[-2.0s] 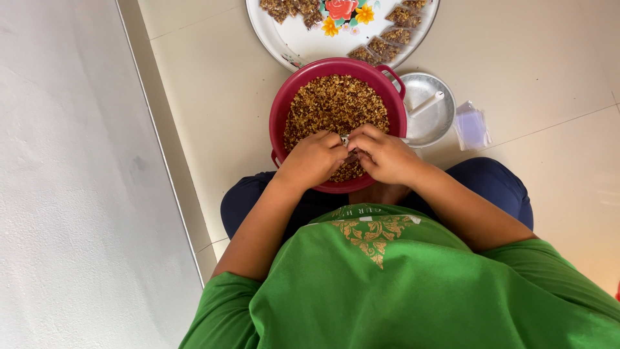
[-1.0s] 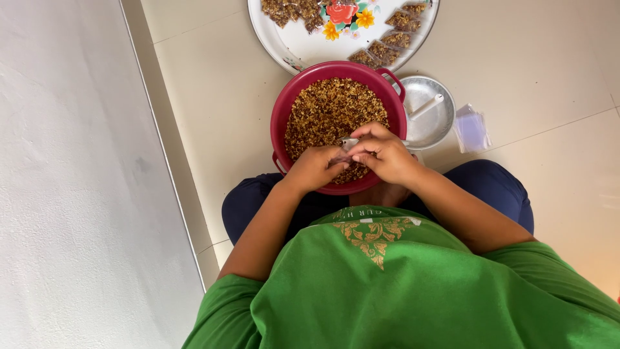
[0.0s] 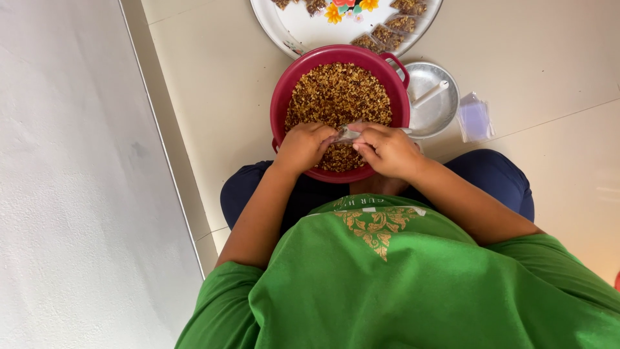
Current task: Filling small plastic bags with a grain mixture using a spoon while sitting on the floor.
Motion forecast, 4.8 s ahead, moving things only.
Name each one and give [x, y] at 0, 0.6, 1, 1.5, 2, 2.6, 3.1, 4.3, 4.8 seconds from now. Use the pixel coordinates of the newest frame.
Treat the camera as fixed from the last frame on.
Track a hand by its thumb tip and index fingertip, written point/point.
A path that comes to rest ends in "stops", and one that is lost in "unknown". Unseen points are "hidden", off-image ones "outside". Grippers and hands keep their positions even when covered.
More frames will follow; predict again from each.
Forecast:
metal spoon: [385, 128] [385, 128] [385, 128] [385, 128] [385, 128] [378, 131] [381, 124] [388, 115] [437, 93]
small clear plastic bag: [347, 135] [354, 133] [359, 134] [350, 127] [347, 123] [348, 125] [345, 116] stops
left hand: [331, 138]/[335, 135] [367, 144]/[374, 111] [374, 145]/[375, 118] [367, 143]/[365, 118] [364, 143]/[363, 108] [362, 140]/[362, 107] [354, 131]/[352, 99] stops
right hand: [352, 144]/[355, 144] [365, 142]/[360, 139] [372, 142]/[362, 132] [362, 137]/[355, 130] [356, 133]/[362, 131] [390, 137]/[392, 123] [383, 129]/[387, 120] [408, 100]/[407, 101] [473, 80]/[473, 85]

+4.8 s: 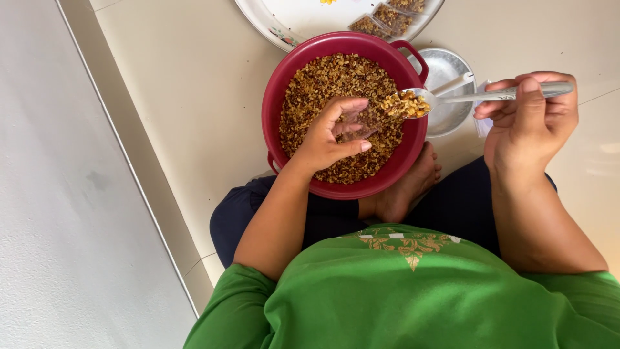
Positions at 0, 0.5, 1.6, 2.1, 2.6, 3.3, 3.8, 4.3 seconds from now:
metal spoon: [480, 97] [470, 105] [468, 111] [466, 113] [465, 115] [446, 121] [399, 110] [377, 137]
small clear plastic bag: [356, 123] [356, 124] [357, 124] [356, 125] [358, 125] [362, 122] [342, 104] [342, 102]
left hand: [369, 144]/[366, 102] [368, 146]/[367, 104] [369, 147]/[369, 105] [369, 147]/[369, 106] [370, 148]/[369, 107] [368, 141]/[375, 117] [351, 128]/[360, 100] [351, 127]/[352, 104]
right hand: [530, 80]/[526, 86] [520, 87]/[515, 91] [514, 95]/[507, 93] [513, 99]/[506, 95] [508, 105]/[504, 97] [490, 134]/[484, 124] [426, 105]/[419, 105] [397, 126]/[390, 128]

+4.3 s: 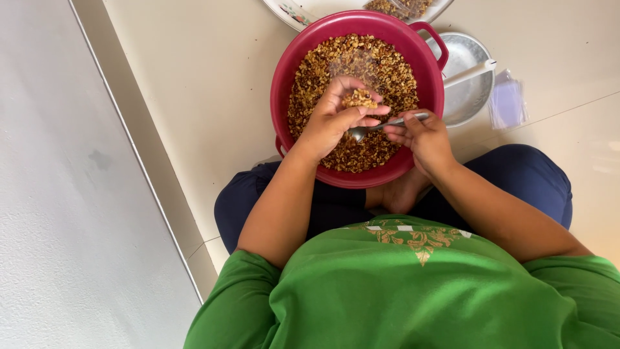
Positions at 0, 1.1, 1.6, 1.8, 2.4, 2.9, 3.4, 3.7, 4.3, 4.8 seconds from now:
metal spoon: [389, 124] [504, 27] [489, 26] [488, 26] [489, 26] [490, 26] [493, 26] [495, 27] [450, 82] [453, 69]
small clear plastic bag: [356, 85] [381, 112] [383, 114] [382, 114] [384, 113] [385, 113] [385, 113] [384, 113] [377, 114] [367, 96]
left hand: [365, 113]/[366, 88] [380, 140]/[390, 112] [380, 140]/[392, 114] [380, 140]/[392, 115] [381, 142]/[392, 116] [381, 142]/[393, 116] [381, 142]/[392, 117] [380, 142]/[391, 114] [378, 135]/[387, 104] [372, 115]/[378, 89]
right hand: [409, 114]/[402, 116] outside outside outside outside outside outside outside [475, 79]/[479, 69] [486, 60]/[492, 63]

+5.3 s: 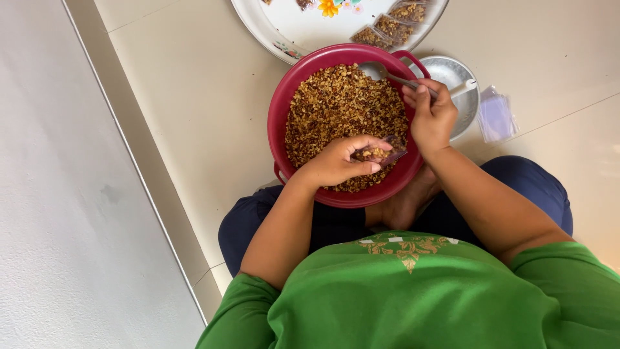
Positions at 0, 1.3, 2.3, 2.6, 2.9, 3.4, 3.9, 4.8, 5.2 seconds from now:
metal spoon: [399, 80] [481, 75] [480, 93] [480, 95] [482, 95] [483, 95] [479, 97] [445, 126] [440, 125]
small clear plastic bag: [380, 152] [371, 131] [376, 138] stops
left hand: [378, 166]/[388, 146] [367, 149]/[375, 123] [371, 154]/[380, 128] [371, 154]/[381, 129] [372, 156]/[380, 130] [370, 156]/[377, 128] [369, 155]/[375, 129] [372, 153]/[375, 123] [374, 157]/[379, 126]
right hand: [425, 88]/[419, 83] [539, 53]/[534, 60] [539, 56]/[531, 65] [539, 57]/[531, 67] [542, 57]/[533, 66] [539, 59]/[528, 67] [530, 68]/[523, 75] [474, 132]/[464, 126] [467, 130]/[455, 120]

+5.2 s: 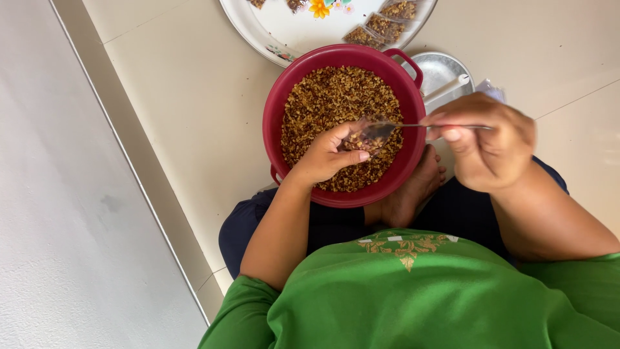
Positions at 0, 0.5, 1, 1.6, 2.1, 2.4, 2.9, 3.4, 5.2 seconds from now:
metal spoon: [424, 125] [417, 96] [383, 126] [449, 93] [464, 82] [461, 84] [462, 88] [416, 136] [378, 165]
small clear plastic bag: [364, 138] [351, 120] [345, 116] [351, 118] [368, 138] [368, 140] [369, 139] [364, 138] [355, 119]
left hand: [367, 157]/[371, 127] [354, 135]/[359, 113] [348, 132]/[350, 105] [354, 135]/[356, 108] [367, 152]/[374, 127] [366, 153]/[373, 129] [366, 153]/[373, 129] [367, 152]/[373, 127] [360, 134]/[361, 108]
right hand: [451, 130]/[439, 119] [447, 80]/[444, 82] [400, 108]/[394, 114] [486, 58]/[480, 63] [518, 40]/[509, 48] [513, 48]/[506, 52] [514, 61]/[507, 62] [442, 149]/[434, 140] unknown

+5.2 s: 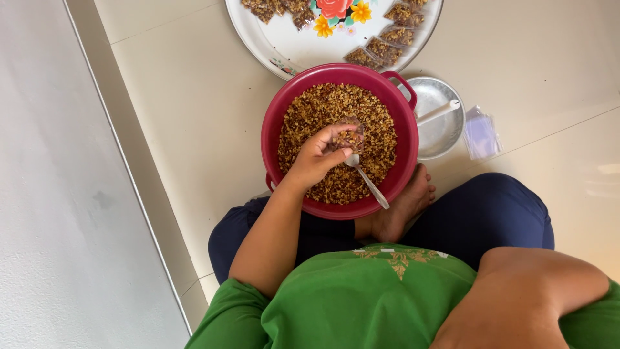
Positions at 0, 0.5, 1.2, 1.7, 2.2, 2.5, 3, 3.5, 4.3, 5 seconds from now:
small clear plastic bag: [349, 137] [357, 142] [351, 144] [357, 150] [354, 151] [352, 150] [352, 148] [361, 135] [359, 147] [387, 1]
left hand: [353, 151]/[355, 126] [359, 158]/[361, 132] [357, 148]/[356, 139] [355, 143]/[354, 141] [352, 139]/[351, 135] [346, 137]/[344, 134] [348, 137]/[347, 134] [358, 153]/[358, 142] [364, 151]/[363, 137] [373, 164]/[381, 142]

